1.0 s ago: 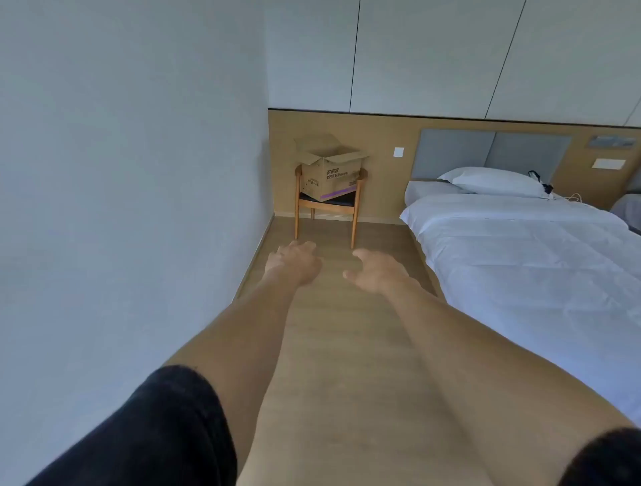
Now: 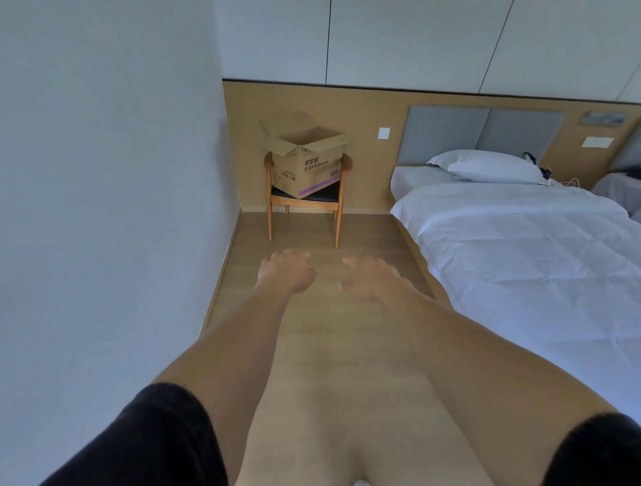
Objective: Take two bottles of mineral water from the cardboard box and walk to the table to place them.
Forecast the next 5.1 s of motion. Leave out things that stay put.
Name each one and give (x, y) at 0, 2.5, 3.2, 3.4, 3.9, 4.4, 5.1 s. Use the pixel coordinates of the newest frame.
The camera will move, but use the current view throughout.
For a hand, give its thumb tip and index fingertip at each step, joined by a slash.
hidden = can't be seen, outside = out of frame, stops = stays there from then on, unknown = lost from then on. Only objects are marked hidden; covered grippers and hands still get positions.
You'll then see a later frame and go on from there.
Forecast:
left hand: (307, 268)/(305, 255) (342, 124)/(338, 123) (336, 119)/(333, 119) (328, 120)/(324, 120) (307, 125)/(301, 127) (308, 136)/(301, 138) (307, 150)/(301, 151)
right hand: (342, 284)/(346, 259) (351, 128)/(352, 127) (345, 117)/(345, 115) (339, 119)/(340, 117) (319, 126)/(317, 125) (318, 137)/(313, 137) (315, 149)/(311, 150)

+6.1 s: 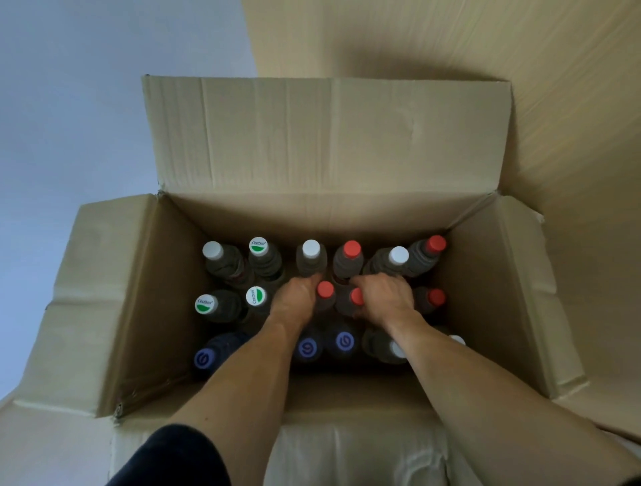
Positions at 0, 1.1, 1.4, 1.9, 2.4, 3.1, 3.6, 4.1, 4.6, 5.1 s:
red-capped water bottle: (324, 298) (307, 256) (307, 235) (302, 253) (283, 253) (236, 290) outside outside hidden hidden
red-capped water bottle: (350, 301) (381, 274) (386, 253) (382, 257) (362, 253) (334, 256) (140, 429) outside hidden hidden
left hand: (325, 295)/(324, 280) (311, 223)/(307, 219) (295, 193)/(301, 200) (295, 193)/(320, 221) (307, 218)/(307, 216) (240, 256)/(234, 237) outside unknown
right hand: (352, 308)/(352, 287) (388, 256)/(382, 236) (400, 206)/(382, 205) (404, 171)/(356, 199) (345, 216)/(336, 218) (292, 223)/(288, 214) (3, 483)/(56, 441) unknown

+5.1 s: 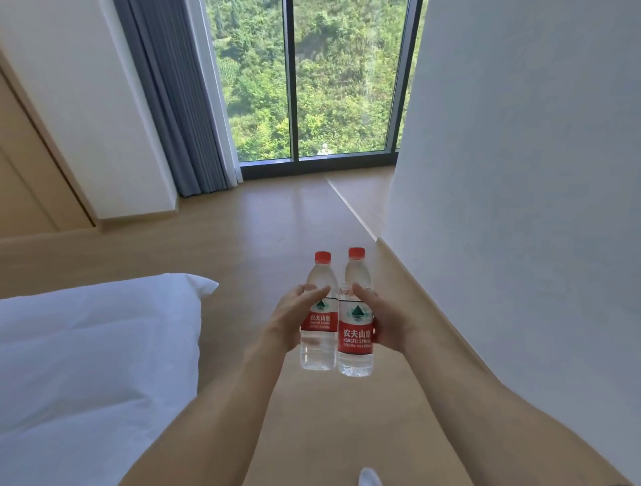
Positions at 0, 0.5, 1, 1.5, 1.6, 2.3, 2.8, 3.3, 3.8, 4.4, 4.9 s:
red-capped water bottle: (319, 313) (321, 248) (293, 216) (251, 188) (245, 186) (216, 159) (188, 156) (126, 147) (66, 149) (4, 151) outside
red-capped water bottle: (356, 315) (347, 240) (314, 209) (268, 180) (261, 178) (228, 154) (199, 151) (139, 141) (79, 146) (14, 146) outside
left hand: (332, 292)/(323, 293) (328, 228)/(320, 235) (297, 200)/(291, 204) (252, 174)/(249, 179) (246, 172)/(244, 177) (216, 145)/(211, 153) (185, 144)/(182, 151) (122, 135)/(118, 142) (62, 138)/(56, 145) outside outside
right hand: (349, 284)/(341, 292) (339, 218)/(329, 231) (305, 192)/(300, 201) (259, 165)/(256, 178) (252, 164)/(249, 177) (220, 144)/(219, 157) (189, 141)/(190, 154) (127, 132)/(129, 143) (66, 137)/(67, 147) outside outside

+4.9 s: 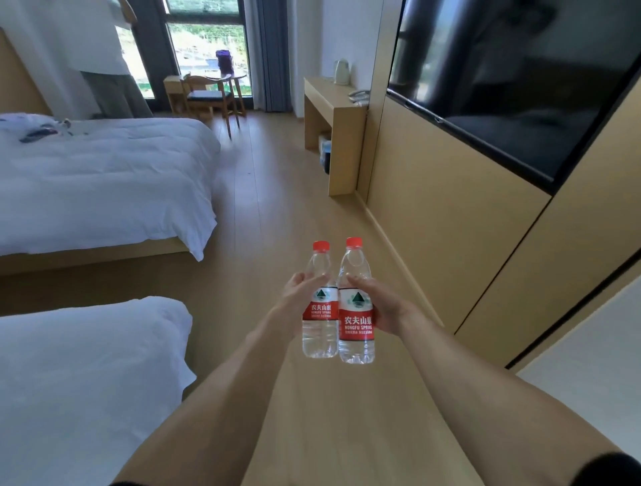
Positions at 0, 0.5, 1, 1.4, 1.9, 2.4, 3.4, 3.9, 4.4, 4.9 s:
red-capped water bottle: (320, 302) (296, 231) (291, 175) (292, 153) (294, 130) (308, 117) (308, 88) (300, 81) (305, 74) (333, 76)
red-capped water bottle: (356, 303) (322, 229) (310, 173) (309, 153) (309, 129) (320, 116) (317, 87) (308, 81) (313, 74) (339, 76)
left hand: (333, 279)/(323, 280) (305, 212)/(298, 217) (296, 157)/(289, 166) (297, 139)/(291, 147) (299, 118)/(295, 126) (312, 106)/(309, 113) (311, 80)/(309, 85) (303, 74)/(301, 78) (308, 68)/(307, 71) (336, 70)/(337, 73)
right hand: (342, 279)/(335, 284) (312, 209)/(309, 218) (301, 157)/(298, 167) (301, 139)/(300, 150) (304, 117)/(303, 126) (317, 106)/(316, 113) (314, 79)/(313, 86) (306, 74)/(305, 80) (311, 67)/(309, 73) (339, 70)/(338, 75)

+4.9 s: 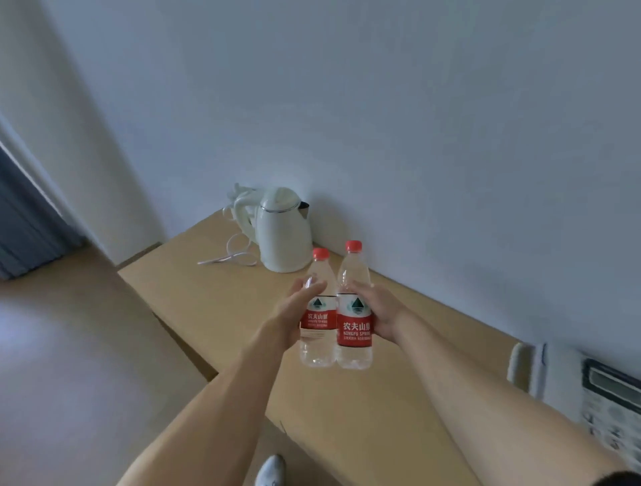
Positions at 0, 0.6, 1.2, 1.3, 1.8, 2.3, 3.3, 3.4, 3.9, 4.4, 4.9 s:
red-capped water bottle: (319, 310) (338, 252) (340, 249) (340, 250) (334, 253) (344, 239) (342, 230) stops
red-capped water bottle: (354, 307) (369, 273) (371, 264) (371, 262) (370, 262) (370, 262) (374, 258) (373, 254) (371, 244) stops
left hand: (326, 286)/(322, 280) (349, 240)/(355, 238) (346, 253)/(350, 238) (346, 257)/(349, 238) (340, 264)/(345, 236) (348, 245)/(348, 223) (353, 226)/(342, 216) (354, 227)/(342, 216) (352, 228)/(343, 216) (353, 221)/(343, 212) (353, 222)/(343, 215)
right hand: (341, 281)/(334, 289) (361, 249)/(360, 255) (358, 254)/(371, 250) (358, 257)/(374, 250) (360, 261)/(384, 245) (359, 262)/(381, 250) (364, 255)/(387, 248) (364, 252)/(385, 245) (363, 243)/(382, 237) (363, 236)/(386, 230) (363, 237)/(385, 232)

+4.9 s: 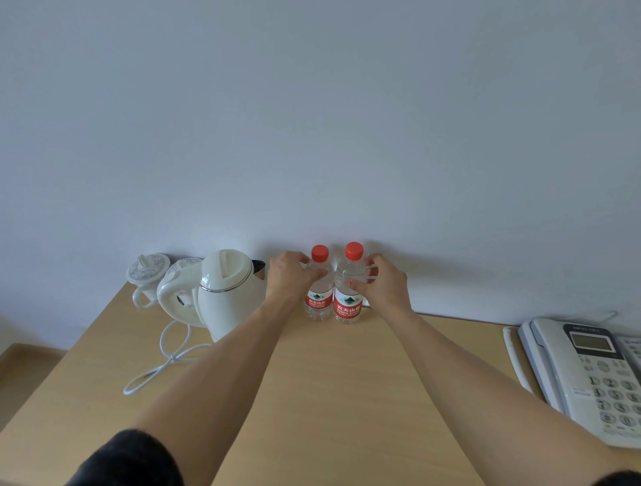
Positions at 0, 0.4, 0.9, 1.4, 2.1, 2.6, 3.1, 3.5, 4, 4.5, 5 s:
left hand: (326, 269)/(305, 260) (326, 270)/(310, 267) (305, 257)/(303, 243) (352, 234)/(342, 225) (561, 388)/(543, 356) unknown
right hand: (345, 283)/(364, 269) (347, 282)/(366, 261) (357, 270)/(370, 251) (400, 253)/(416, 247) (617, 458)/outside unknown

